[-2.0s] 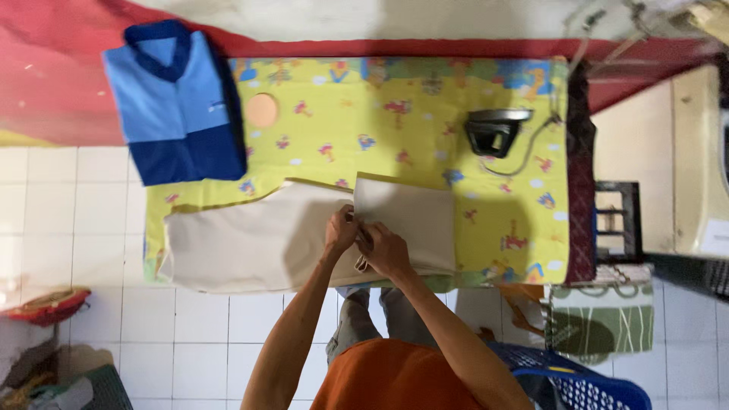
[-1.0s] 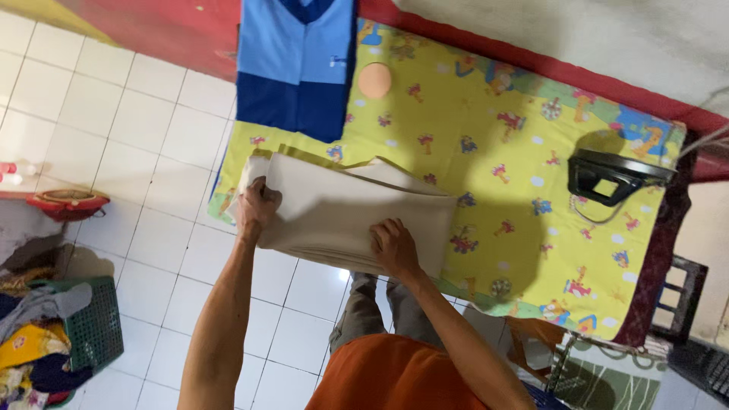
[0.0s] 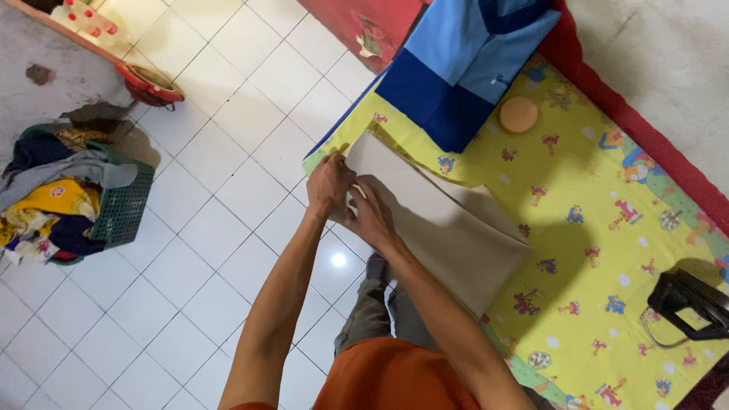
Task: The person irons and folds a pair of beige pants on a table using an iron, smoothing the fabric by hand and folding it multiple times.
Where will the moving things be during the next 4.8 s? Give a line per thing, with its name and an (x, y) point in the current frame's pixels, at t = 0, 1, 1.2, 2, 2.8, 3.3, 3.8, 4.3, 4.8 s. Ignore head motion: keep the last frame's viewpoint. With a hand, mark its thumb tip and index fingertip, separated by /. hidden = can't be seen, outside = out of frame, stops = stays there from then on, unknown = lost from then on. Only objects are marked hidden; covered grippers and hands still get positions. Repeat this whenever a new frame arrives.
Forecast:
beige pants: (433, 222) (429, 222) (417, 219) (501, 228) (537, 263) (532, 259) (533, 260) (544, 264) (548, 269)
left hand: (349, 173)/(342, 159) (341, 161)/(337, 151) (341, 162)/(334, 152) (459, 142)/(456, 131) (479, 183)/(477, 161) (470, 188)/(461, 172) (473, 191)/(465, 163) (488, 222)/(510, 198) (491, 246)/(513, 228)
right hand: (350, 212)/(349, 188) (384, 211)/(379, 194) (432, 220)/(434, 209) (566, 294)/(568, 298) (609, 330)/(610, 328) (600, 328)/(614, 327) (586, 323)/(623, 319) (546, 312)/(580, 296) (596, 319)/(631, 309)

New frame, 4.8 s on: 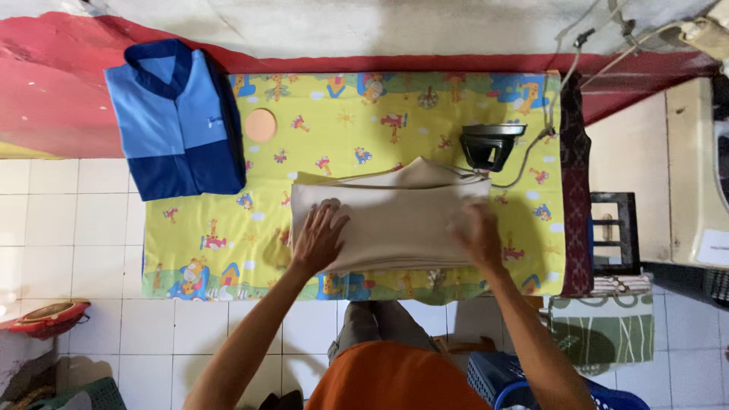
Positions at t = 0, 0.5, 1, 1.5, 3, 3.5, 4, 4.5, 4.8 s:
beige pants: (391, 222) (391, 218) (388, 221) (388, 227) (376, 226) (376, 226) (385, 225) (375, 226) (385, 231)
black clothes iron: (490, 146) (492, 125) (441, 217) (439, 231) (405, 228) (417, 234) (488, 212) (428, 202) (349, 218)
left hand: (343, 240)/(345, 214) (351, 256)/(340, 216) (348, 252)/(340, 215) (343, 250)/(337, 204) (324, 241)/(310, 199) (324, 239)/(311, 199) (326, 240)/(312, 198) (299, 216)/(303, 209) (287, 246)/(275, 235)
right hand: (450, 229)/(465, 201) (498, 132)/(505, 135) (430, 218)/(450, 207) (427, 228)/(444, 221) (390, 227)/(408, 218) (400, 235)/(417, 226) (480, 201)/(504, 200) (414, 205)/(434, 197) (329, 229)/(342, 217)

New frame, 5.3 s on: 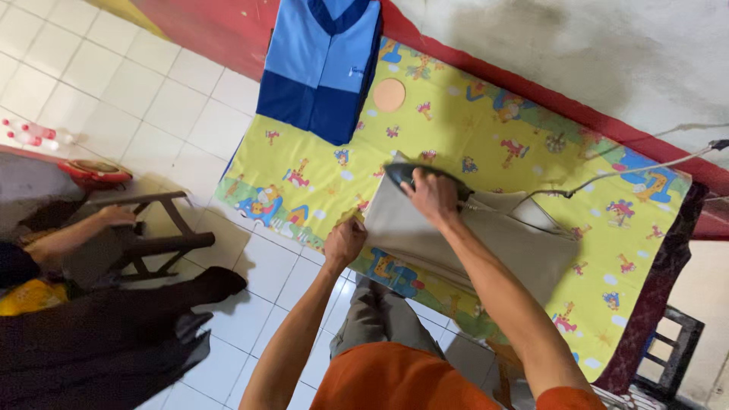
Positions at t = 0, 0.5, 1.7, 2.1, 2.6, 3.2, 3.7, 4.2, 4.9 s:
beige pants: (469, 241) (476, 242) (499, 251) (496, 250) (496, 248) (492, 251) (483, 248) (487, 241) (488, 239)
black clothes iron: (426, 184) (412, 245) (556, 282) (567, 267) (624, 226) stops
left hand: (361, 231)/(359, 232) (362, 241)/(358, 238) (473, 262)/(487, 224) (471, 261)/(487, 219) (469, 258)/(487, 215) (448, 225)/(454, 192) (406, 198)/(385, 180) (416, 195)/(402, 163) (427, 231)/(437, 217)
right hand: (404, 184)/(418, 181) (396, 250)/(411, 241) (561, 275)/(580, 282) (582, 258)/(596, 267) (637, 236)/(638, 239) (588, 278)/(593, 277) (569, 281)/(578, 276) (568, 282)/(575, 281) (559, 273)/(572, 269)

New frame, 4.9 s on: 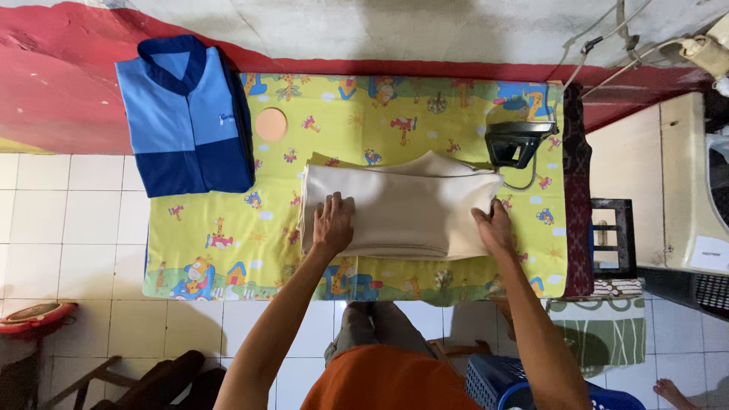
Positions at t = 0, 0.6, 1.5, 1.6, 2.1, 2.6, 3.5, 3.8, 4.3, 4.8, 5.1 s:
beige pants: (399, 210) (355, 213) (331, 200) (331, 201) (335, 204) (337, 203) (399, 207) (400, 207) (407, 141) (391, 194) (391, 194)
left hand: (346, 226)/(349, 209) (370, 181)/(375, 177) (287, 189)/(282, 188) (289, 192)/(283, 189) (294, 198)/(290, 194) (299, 203)/(279, 186) (370, 196)/(349, 175) (373, 190)/(354, 178) (364, 155)/(356, 132) (328, 205)/(346, 205) (355, 200)/(340, 194)
right hand: (475, 211)/(485, 203) (389, 193)/(396, 182) (371, 210)/(373, 205) (377, 212)/(383, 205) (372, 222)/(382, 217) (375, 219)/(381, 216) (445, 207)/(448, 209) (436, 203)/(441, 206) (452, 157)/(453, 157) (432, 204)/(430, 197) (417, 215)/(432, 195)

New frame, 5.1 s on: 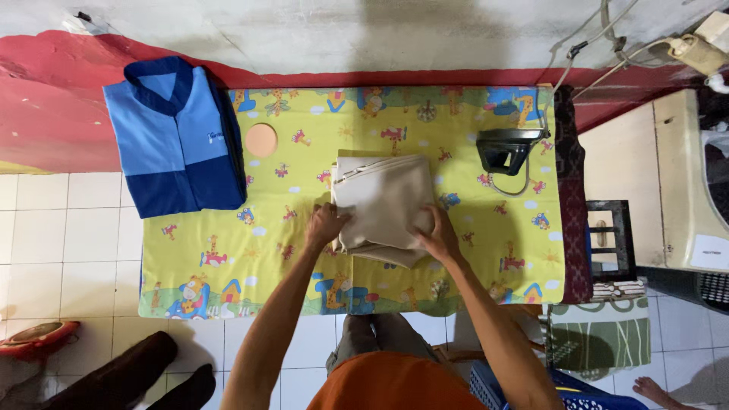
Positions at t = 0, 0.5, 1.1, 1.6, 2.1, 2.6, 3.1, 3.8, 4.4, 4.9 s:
beige pants: (384, 207) (383, 206) (385, 211) (386, 213) (376, 205) (369, 212) (365, 216) (375, 211) stops
black clothes iron: (507, 150) (507, 150) (507, 150) (506, 144) (396, 227) (412, 198) (384, 175) (421, 227) (368, 240) (418, 253)
left hand: (349, 215)/(333, 209) (360, 227)/(337, 186) (358, 241)/(350, 205) (356, 239)/(345, 211) (348, 237)/(332, 211) (347, 236)/(328, 213) (345, 233)/(326, 214) (345, 236)/(333, 220) (279, 218)/(283, 211) (355, 237)/(356, 215)
right hand: (411, 228)/(426, 207) (414, 231)/(430, 211) (435, 230)/(449, 209) (500, 153)/(507, 162) (382, 225)/(398, 221) (393, 199)/(408, 187) (359, 184)/(375, 179) (412, 226)/(430, 216) (341, 248)/(358, 239) (402, 251)/(423, 248)

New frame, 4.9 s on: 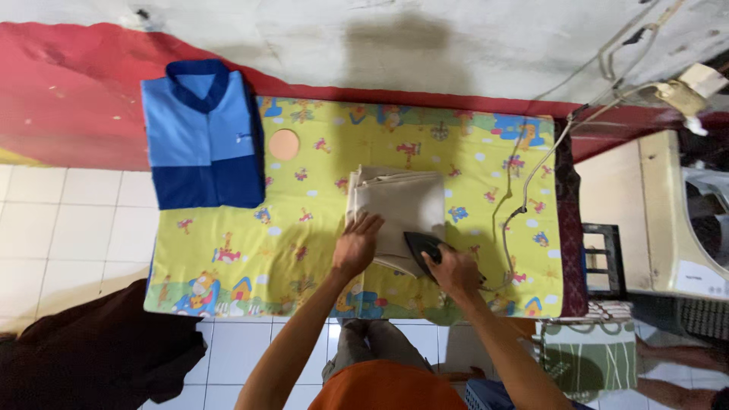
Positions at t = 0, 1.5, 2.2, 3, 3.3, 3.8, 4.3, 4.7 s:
beige pants: (396, 218) (409, 213) (408, 217) (408, 193) (407, 177) (390, 221) (391, 227) (384, 238)
black clothes iron: (436, 257) (513, 177) stops
left hand: (378, 238)/(381, 216) (398, 254)/(393, 215) (370, 213)/(351, 196) (374, 194)/(366, 182) (370, 204)/(361, 181) (342, 239)/(340, 227) (370, 236)/(342, 225) (362, 242)/(340, 222)
right hand: (422, 254)/(441, 252) (506, 191)/(509, 188) (466, 235)/(473, 231) (452, 184)/(453, 178) (469, 193)/(460, 179) (437, 246)/(438, 238) (434, 250)/(436, 240) (420, 249)/(421, 241)

